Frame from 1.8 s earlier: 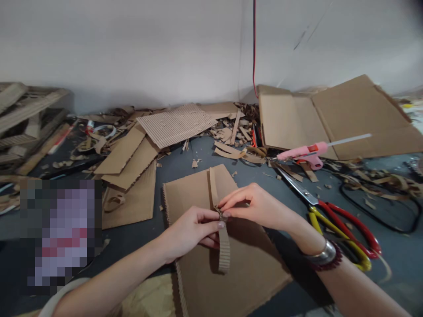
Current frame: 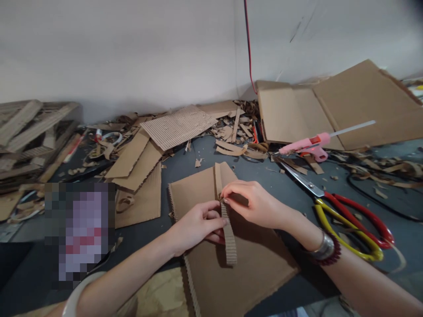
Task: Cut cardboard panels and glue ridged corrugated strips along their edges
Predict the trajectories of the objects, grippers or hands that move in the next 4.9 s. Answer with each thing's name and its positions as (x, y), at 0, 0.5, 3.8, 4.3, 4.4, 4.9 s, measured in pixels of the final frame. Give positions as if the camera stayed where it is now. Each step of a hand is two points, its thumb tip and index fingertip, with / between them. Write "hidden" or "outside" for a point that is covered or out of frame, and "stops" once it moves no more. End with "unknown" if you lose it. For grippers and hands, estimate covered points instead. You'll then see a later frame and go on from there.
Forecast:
left hand: (235, 225)/(236, 214) (235, 221)/(238, 214) (235, 230)/(234, 213) (233, 226)/(233, 209) (233, 226)/(234, 206) (231, 220)/(232, 205)

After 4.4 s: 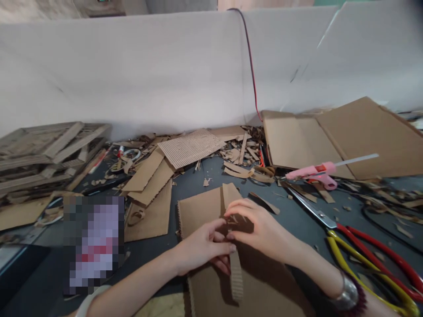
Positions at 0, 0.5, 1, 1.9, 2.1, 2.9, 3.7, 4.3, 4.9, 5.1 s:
ridged corrugated cardboard strip: (234, 251) (230, 244) (228, 243) (230, 247) (228, 251) (230, 255) stops
curled paper liner piece: hidden hidden hidden hidden hidden (234, 214) (232, 217) (241, 202) (239, 202) (234, 208)
left hand: (241, 249)/(242, 228) (239, 242)/(240, 227) (238, 233)/(242, 231) (238, 239)/(238, 219) (240, 241)/(240, 219) (241, 240)/(244, 233) (241, 236)/(243, 231) (242, 242)/(243, 239) (240, 237)/(239, 226) (239, 232)/(238, 232)
right hand: (232, 231)/(226, 221) (230, 219)/(225, 223) (229, 215)/(226, 223) (233, 216)/(229, 208) (231, 223)/(227, 221) (237, 214)/(232, 219) (232, 226)/(228, 235) (235, 211)/(242, 224) (234, 217)/(236, 228) (233, 221)/(237, 238)

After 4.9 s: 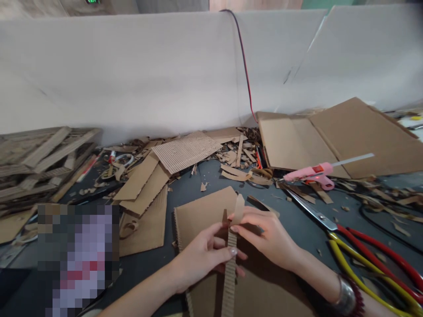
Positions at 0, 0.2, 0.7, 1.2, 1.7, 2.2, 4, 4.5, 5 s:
ridged corrugated cardboard strip: (230, 269) (229, 271) (229, 270) (231, 272) (230, 272) (231, 275) (232, 278) (231, 278) (238, 299)
curled paper liner piece: (239, 208) (234, 215) (244, 200) (231, 213) (246, 197) (236, 207) (255, 195) hidden hidden
left hand: (242, 248)/(240, 234) (241, 242)/(239, 241) (243, 249)/(242, 244) (240, 240)/(240, 240) (244, 251)/(243, 243) (241, 242)/(243, 236) (245, 253)/(247, 237) (243, 255)/(241, 237) (253, 276)/(250, 244)
right hand: (234, 225)/(236, 237) (233, 230)/(239, 247) (239, 215)/(243, 229) (232, 231)/(234, 246) (238, 215)/(244, 230) (235, 227)/(239, 240) (246, 205)/(243, 211) (286, 177)/(281, 169) (250, 262)/(235, 246)

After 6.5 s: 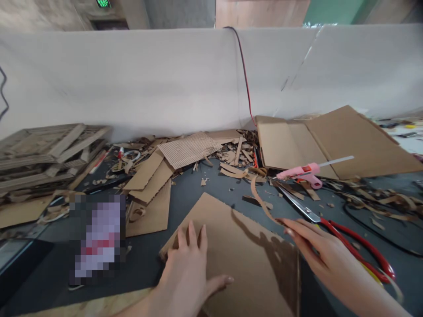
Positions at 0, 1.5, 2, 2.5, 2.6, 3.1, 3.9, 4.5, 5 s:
ridged corrugated cardboard strip: (266, 210) (234, 214) (229, 213) (220, 209) (220, 208) (220, 209) (207, 199) (192, 183) (192, 183)
square cardboard panel: (231, 262) (222, 263) (222, 263) (222, 263) (222, 263) (222, 263) (222, 263) (222, 263) (228, 259)
pink hot glue gun: (303, 171) (303, 171) (303, 171) (303, 171) (303, 171) (303, 171) (303, 171) (322, 153) (316, 146)
left hand: (230, 280)/(204, 229) (199, 205)/(201, 205) (189, 209)/(197, 207) (178, 208)/(187, 207) (178, 208)/(187, 208) (179, 208)/(188, 210) (171, 196)/(170, 196) (184, 256)/(194, 225) (180, 314)/(192, 235)
right hand: (291, 233)/(276, 223) (273, 218)/(267, 221) (274, 218)/(263, 220) (262, 205)/(254, 207) (263, 205)/(255, 207) (263, 204)/(254, 209) (318, 187)/(328, 182) (330, 169)/(335, 161) (322, 168)/(323, 162)

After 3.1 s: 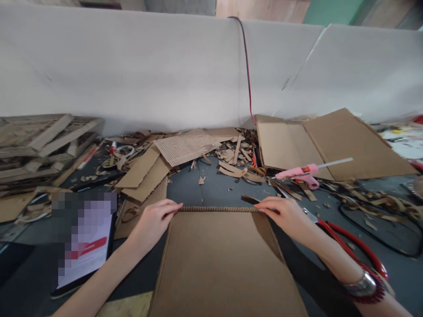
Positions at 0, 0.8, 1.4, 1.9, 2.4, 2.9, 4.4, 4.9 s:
ridged corrugated cardboard strip: (219, 209) (206, 198) (191, 182) stops
square cardboard panel: (219, 266) (219, 266) (219, 266) (228, 262) (240, 252) (240, 250) stops
pink hot glue gun: (302, 172) (302, 172) (324, 154) (320, 147) (285, 172) (264, 181) hidden (369, 164)
left hand: (177, 208)/(185, 210) (168, 196)/(167, 195) (181, 259)/(192, 226) outside/(189, 236) (214, 297)/(205, 239) (223, 211)/(224, 213) (170, 308)/(185, 237) outside/(204, 250)
right hand: (263, 205)/(254, 209) (317, 188)/(326, 184) (329, 170)/(334, 162) (322, 169)/(322, 164) (292, 189)/(291, 187) (273, 200)/(271, 198) unknown

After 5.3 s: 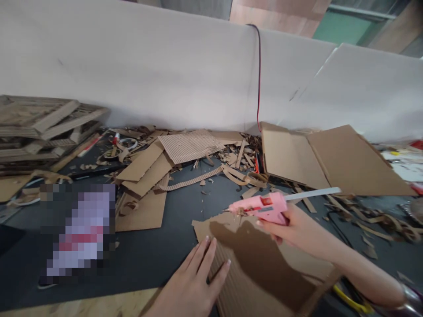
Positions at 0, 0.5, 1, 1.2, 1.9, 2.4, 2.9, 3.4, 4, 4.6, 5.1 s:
pink hot glue gun: (266, 205) (231, 218) (228, 219) (230, 220) (237, 219) (246, 218) (250, 215) (253, 215) (257, 214) (263, 213) (269, 210)
left hand: outside/(228, 263) outside/(232, 267) outside/(231, 270) outside/(231, 270) outside/(230, 270) outside/(231, 267) outside/(233, 266) outside/(233, 268) outside/(236, 268) outside/(232, 269) (226, 308)/(232, 267)
right hand: (256, 221)/(255, 221) (223, 227)/(210, 226) (226, 229)/(205, 226) (231, 230)/(215, 228) (244, 232)/(224, 224) (252, 231)/(233, 223) (255, 229)/(233, 218) unknown

